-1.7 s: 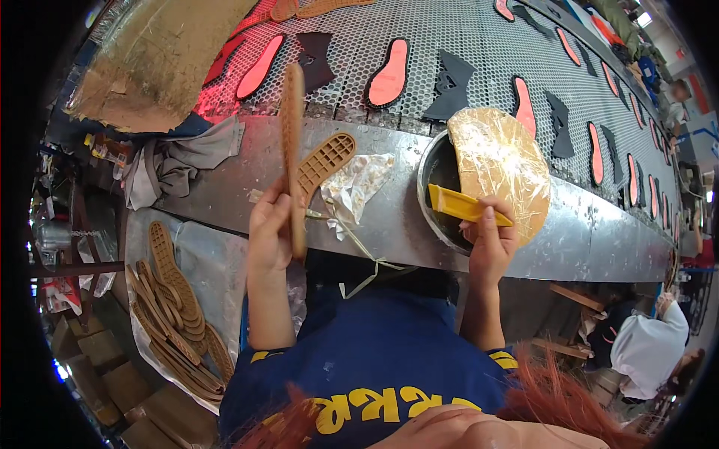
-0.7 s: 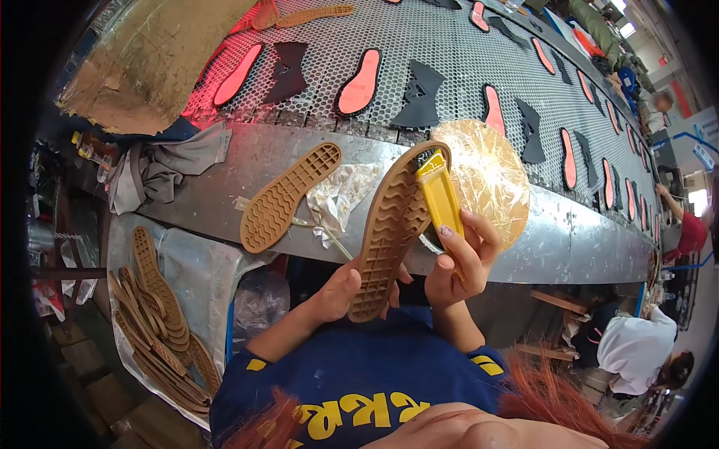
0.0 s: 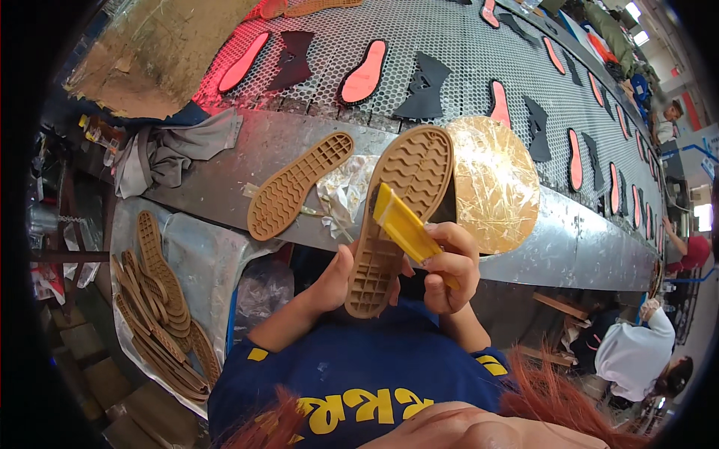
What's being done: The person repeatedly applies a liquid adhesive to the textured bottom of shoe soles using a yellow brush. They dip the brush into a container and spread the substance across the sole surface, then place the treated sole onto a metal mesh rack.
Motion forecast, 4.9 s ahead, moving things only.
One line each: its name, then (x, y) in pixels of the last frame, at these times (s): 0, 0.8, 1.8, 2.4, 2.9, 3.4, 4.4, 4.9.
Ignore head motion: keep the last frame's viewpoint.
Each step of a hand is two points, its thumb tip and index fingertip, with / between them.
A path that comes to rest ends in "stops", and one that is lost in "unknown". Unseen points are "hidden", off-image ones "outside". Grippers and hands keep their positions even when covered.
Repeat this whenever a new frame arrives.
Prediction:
tan rubber shoe sole: (393, 219) (376, 211) (382, 217) (305, 224) (310, 253) (325, 263) (337, 272) (355, 268)
yellow brush: (411, 232) (394, 291) (445, 226) (452, 222) (431, 244) (424, 245) (405, 266) (367, 293)
left hand: (335, 242)/(401, 240) (316, 198)/(391, 206) (329, 195)/(396, 213) (356, 241)/(311, 173) (364, 259)/(330, 211) (377, 279)/(344, 228) (390, 265)/(379, 204) (402, 254)/(376, 218)
right hand: (426, 277)/(429, 257) (424, 318)/(420, 305) (497, 224)/(496, 211) (461, 224)/(461, 217) (456, 292)/(450, 258) (423, 297)/(429, 260) (416, 320)/(421, 283) (380, 365)/(390, 322)

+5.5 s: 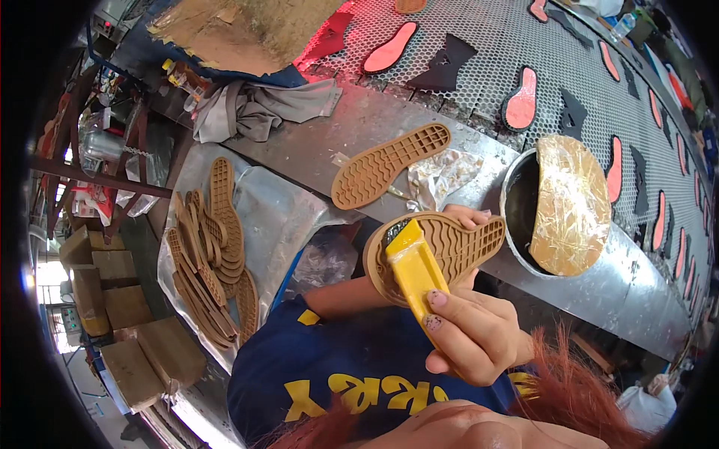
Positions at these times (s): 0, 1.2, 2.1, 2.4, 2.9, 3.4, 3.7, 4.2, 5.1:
tan rubber shoe sole: (436, 251) (415, 202) (423, 213) (420, 218) (423, 220) outside outside stops
yellow brush: (418, 275) (496, 230) (453, 249) (477, 217) (510, 201) (572, 232) (557, 231) (540, 230) (532, 237)
left hand: (479, 266)/(477, 227) (386, 176)/(448, 179) (391, 163)/(456, 179) (398, 164)/(457, 183) (401, 170)/(448, 187) (495, 29)/(499, 36) (426, 191)/(407, 140) (368, 181)/(345, 147) (356, 170)/(355, 148)
right hand: (416, 360)/(434, 319) (496, 242)/(512, 226) (455, 250)/(448, 239) (463, 233)/(457, 223) (508, 205)/(509, 192) (588, 246)/(591, 233) (567, 236)/(569, 226) (540, 232)/(543, 224) (531, 237)/(536, 231)

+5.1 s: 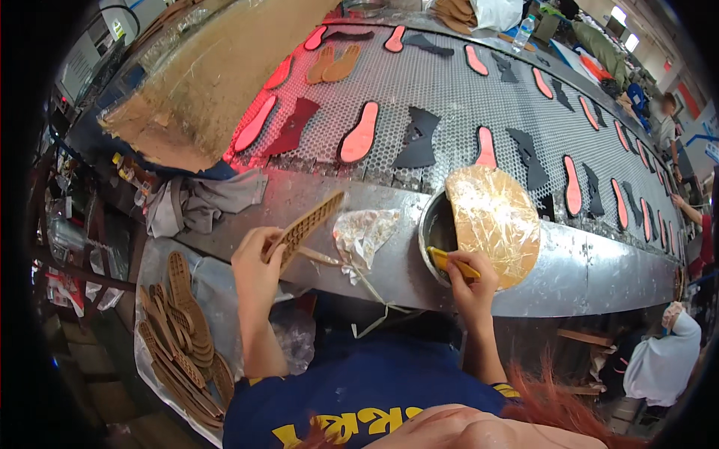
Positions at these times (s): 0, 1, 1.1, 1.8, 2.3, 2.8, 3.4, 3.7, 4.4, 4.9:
tan rubber shoe sole: (303, 229) (279, 223) (278, 215) (404, 258) (422, 272) (429, 276) (406, 264) (394, 254) (398, 264) (407, 273)
yellow brush: (453, 263) (454, 268) (452, 270) (485, 254) (460, 247) (453, 258) (415, 292) (402, 316) (416, 321) (416, 307)
left hand: (281, 246)/(276, 227) (313, 228)/(310, 216) (317, 223)/(311, 208) (346, 275)/(400, 279) (366, 298)/(415, 291) (371, 313)/(414, 293) (340, 275)/(398, 277) (334, 259)/(391, 258) (330, 252)/(390, 250) (346, 255)/(410, 269)
right hand: (452, 263)/(455, 256) (453, 271)/(453, 266) (453, 273)/(452, 268) (508, 275)/(496, 260) (451, 287)/(466, 261) (450, 289)/(461, 271) (417, 319)/(427, 304) (401, 347)/(414, 325) (436, 333)/(436, 323) (437, 301)/(429, 305)

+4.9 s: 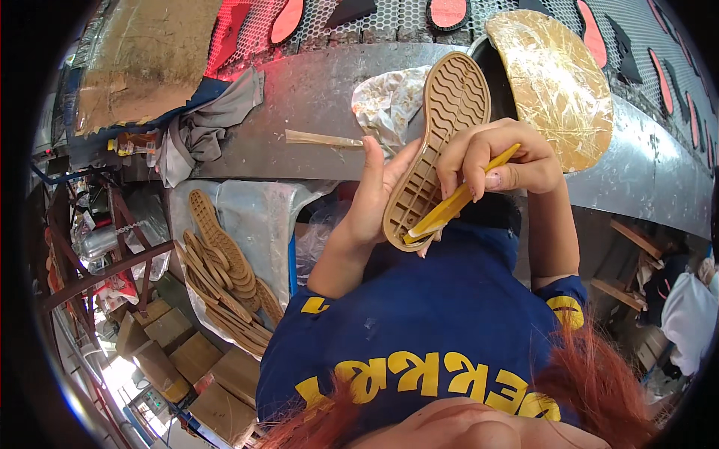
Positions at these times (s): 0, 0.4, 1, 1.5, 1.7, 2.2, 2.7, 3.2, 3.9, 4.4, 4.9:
tan rubber shoe sole: (438, 148) (398, 121) (310, 161) (358, 156) (314, 141) (333, 144) (333, 169) (338, 171) (351, 163) (362, 163) (338, 141)
yellow brush: (461, 196) (523, 111) (489, 132) (499, 131) (505, 125) (508, 125) (449, 124) (372, 181) (324, 219) (327, 225) (405, 130)
left hand: (355, 134)/(449, 139) (330, 150)/(402, 131) (369, 160)/(309, 105) (369, 188)/(323, 101) (325, 172)/(263, 113) (371, 169)/(280, 127) (387, 195)/(310, 136) (270, 158)/(322, 115) (393, 165)/(339, 109) (326, 147)/(354, 110) (308, 136)/(361, 106)
right hand: (490, 188)/(480, 193) (559, 119)/(544, 110) (478, 132)/(479, 120) (500, 130)/(496, 121) (518, 124)/(512, 116) (529, 177)/(521, 142) (457, 198)/(459, 141) (381, 254)/(383, 201) (342, 292)/(335, 243) (359, 292)/(340, 249) (413, 157)/(426, 144)

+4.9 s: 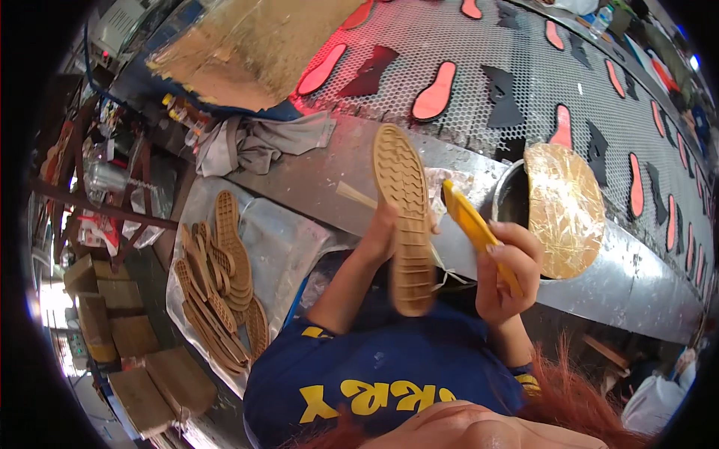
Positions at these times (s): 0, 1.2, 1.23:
tan rubber shoe sole: (406, 217) (417, 229) (421, 223)
yellow brush: (477, 232) (446, 230) (437, 243)
left hand: (389, 205)/(428, 194) (405, 188)/(454, 209) (404, 186)/(456, 206)
right hand: (474, 252)/(491, 247) (467, 238)/(467, 231) (454, 254)/(451, 251)

